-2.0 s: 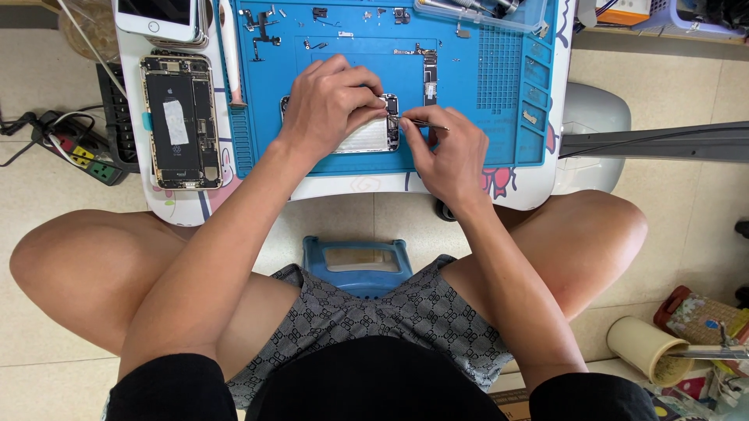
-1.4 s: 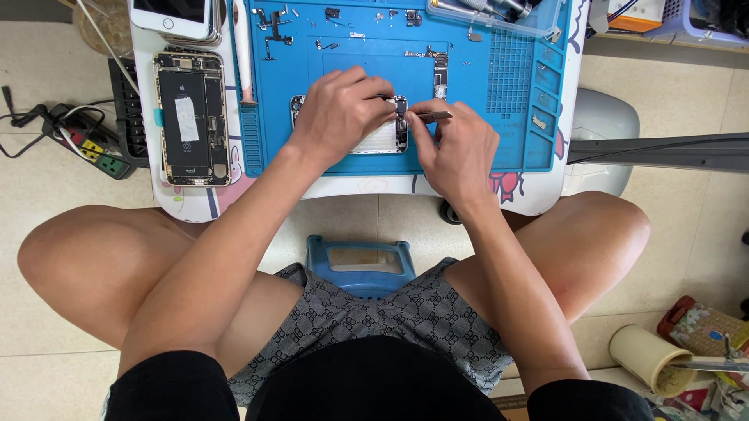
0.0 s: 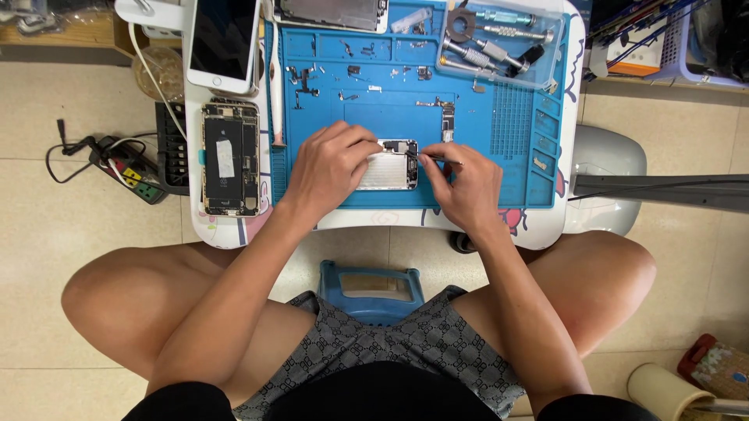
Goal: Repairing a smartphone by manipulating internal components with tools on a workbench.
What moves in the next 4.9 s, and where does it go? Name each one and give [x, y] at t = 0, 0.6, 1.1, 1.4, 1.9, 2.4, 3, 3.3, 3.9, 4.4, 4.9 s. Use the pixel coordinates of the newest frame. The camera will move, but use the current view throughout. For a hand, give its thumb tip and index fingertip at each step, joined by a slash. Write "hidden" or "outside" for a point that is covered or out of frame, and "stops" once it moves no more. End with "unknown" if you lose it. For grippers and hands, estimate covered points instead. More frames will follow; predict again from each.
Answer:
curved metal tweezers: [438, 159] [447, 160] [444, 161] [449, 167] [438, 159] [457, 156] [517, 157] [629, 211] [648, 289] [563, 338] [567, 340]
left hand: [363, 146]/[375, 152] [487, 388]/[504, 388] unknown
right hand: [429, 155]/[424, 154] [431, 161]/[431, 154] [432, 157]/[425, 155] [426, 160]/[423, 158] [426, 155]/[421, 154] [439, 149]/[434, 149] [510, 145]/[494, 148] [625, 231]/[624, 205] [619, 277]/[627, 290] [561, 335]/[565, 336] [562, 343]/[566, 343]

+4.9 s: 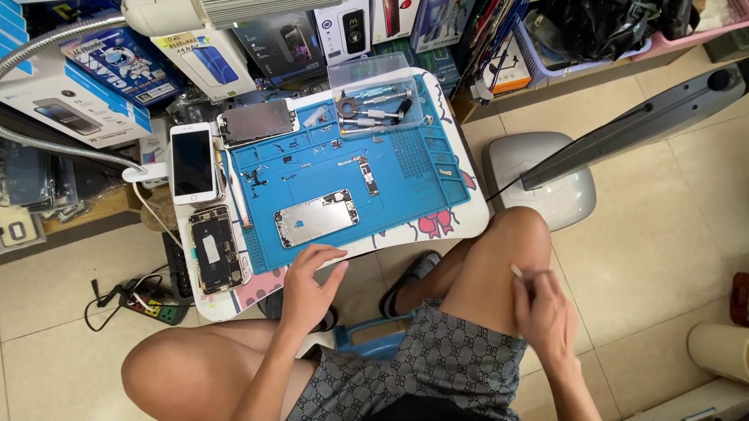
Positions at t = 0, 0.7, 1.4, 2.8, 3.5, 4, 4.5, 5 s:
curved metal tweezers: [522, 278] [516, 300] [505, 318] [496, 238] [416, 174] stops
left hand: [344, 268]/[345, 257] [344, 269]/[345, 259] [345, 267]/[345, 256] [293, 239]/[291, 226] [328, 198]/[328, 197] [324, 196]/[326, 199] [331, 203]/[329, 200] [330, 192]/[328, 196]
right hand: [518, 282]/[524, 282] [517, 298]/[523, 300] [499, 307]/[512, 314] [490, 240]/[497, 245] [416, 177]/[422, 169] [348, 197]/[345, 195] [344, 197]/[342, 195] [340, 203]/[337, 198]

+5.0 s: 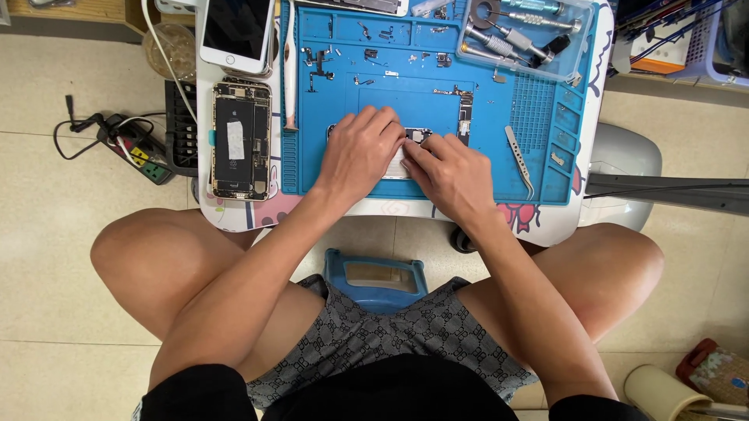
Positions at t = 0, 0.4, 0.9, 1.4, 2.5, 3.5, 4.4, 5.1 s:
tiny thin antenna cable: hidden hidden hidden [448, 125] hidden hidden hidden [425, 130]
left hand: [400, 133]/[394, 137] [406, 133]/[397, 135] [403, 134]/[403, 139] [404, 130]/[406, 140] [395, 134]/[396, 138] [394, 134]/[393, 136] [406, 150]/[399, 145] [406, 144]/[399, 145]
right hand: [410, 157]/[409, 147] [414, 158]/[410, 150] [426, 148]/[426, 148] [458, 125]/[451, 119] [421, 141]/[422, 131] [417, 141]/[421, 139] [417, 142]/[420, 139] [433, 136]/[430, 130]

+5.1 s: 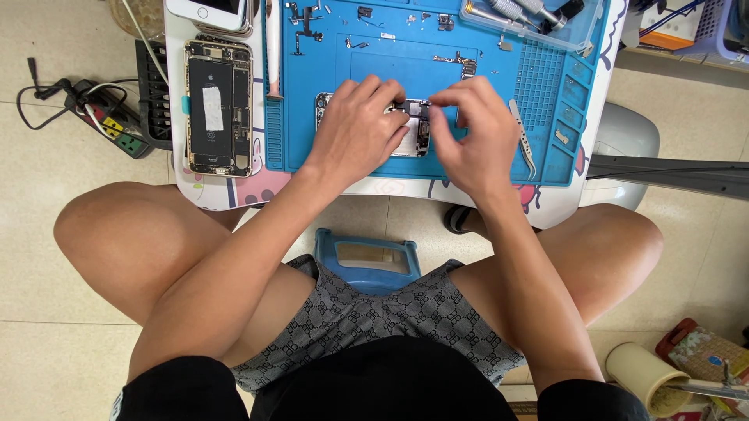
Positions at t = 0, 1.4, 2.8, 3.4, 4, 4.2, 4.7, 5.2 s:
curved metal tweezers: [524, 139] [524, 139] [539, 135] [450, 143] [452, 140] stops
right hand: [437, 109]/[434, 103] [446, 107]/[443, 104] [524, 124]/[531, 126] [431, 136]/[429, 128] [434, 136]/[431, 127] [436, 134]/[433, 125] [434, 135]/[431, 125] [440, 127]/[431, 126]

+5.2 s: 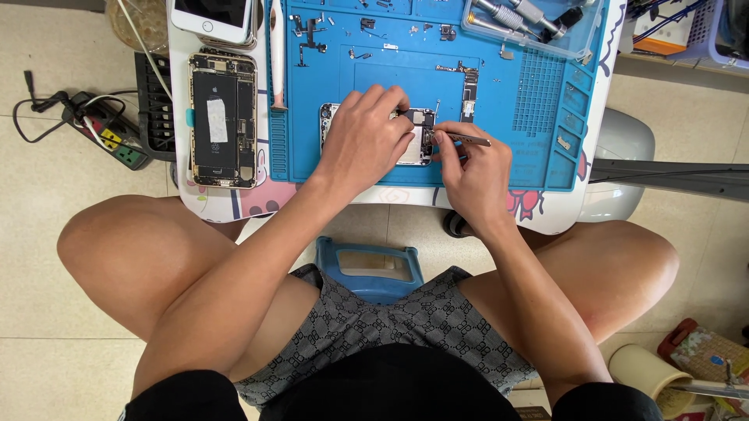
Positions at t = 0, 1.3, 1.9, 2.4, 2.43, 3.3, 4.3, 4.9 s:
curved metal tweezers: [459, 137] [502, 116] [500, 152] [492, 150] [492, 150] [485, 154] [482, 156] [475, 159]
tiny thin antenna cable: [437, 105] [446, 105] [441, 124] [439, 120] [439, 120] [434, 123] [425, 124] [427, 135]
left hand: [406, 129]/[402, 130] [408, 129]/[409, 120] [426, 119]/[434, 116] [427, 119]/[433, 110] [427, 118]/[433, 110] [422, 114]/[432, 111] [418, 127]/[427, 112] [416, 135]/[423, 126]
right hand: [444, 130]/[435, 129] [474, 107]/[460, 109] [464, 132]/[456, 130] [456, 128]/[447, 127] [457, 128]/[446, 127] [454, 132]/[443, 132] [451, 136]/[442, 133] [445, 135]/[435, 138]

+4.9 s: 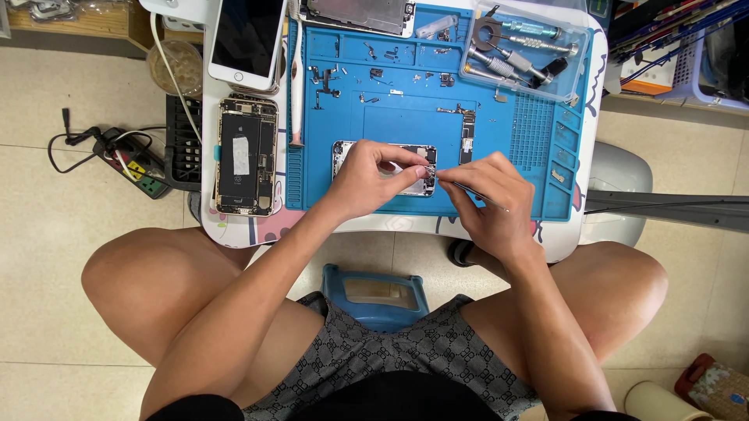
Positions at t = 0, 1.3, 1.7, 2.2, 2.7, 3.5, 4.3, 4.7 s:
curved metal tweezers: [473, 193] [442, 157] [442, 157] [441, 158] [466, 150] [443, 157] stops
tiny thin antenna cable: [429, 171] [414, 161] [416, 159] [417, 159] hidden hidden hidden hidden
left hand: [420, 171]/[427, 162] [402, 155]/[405, 151] [402, 153]/[408, 151] [406, 154]/[406, 152] [407, 155]/[406, 154] [410, 153]/[408, 156] [405, 154]/[404, 159] [409, 152]/[409, 153]
right hand: [446, 172]/[437, 174] [433, 159]/[427, 162] [431, 159]/[426, 161] [433, 159]/[428, 162] [451, 149]/[445, 158] [433, 154]/[429, 159] stops

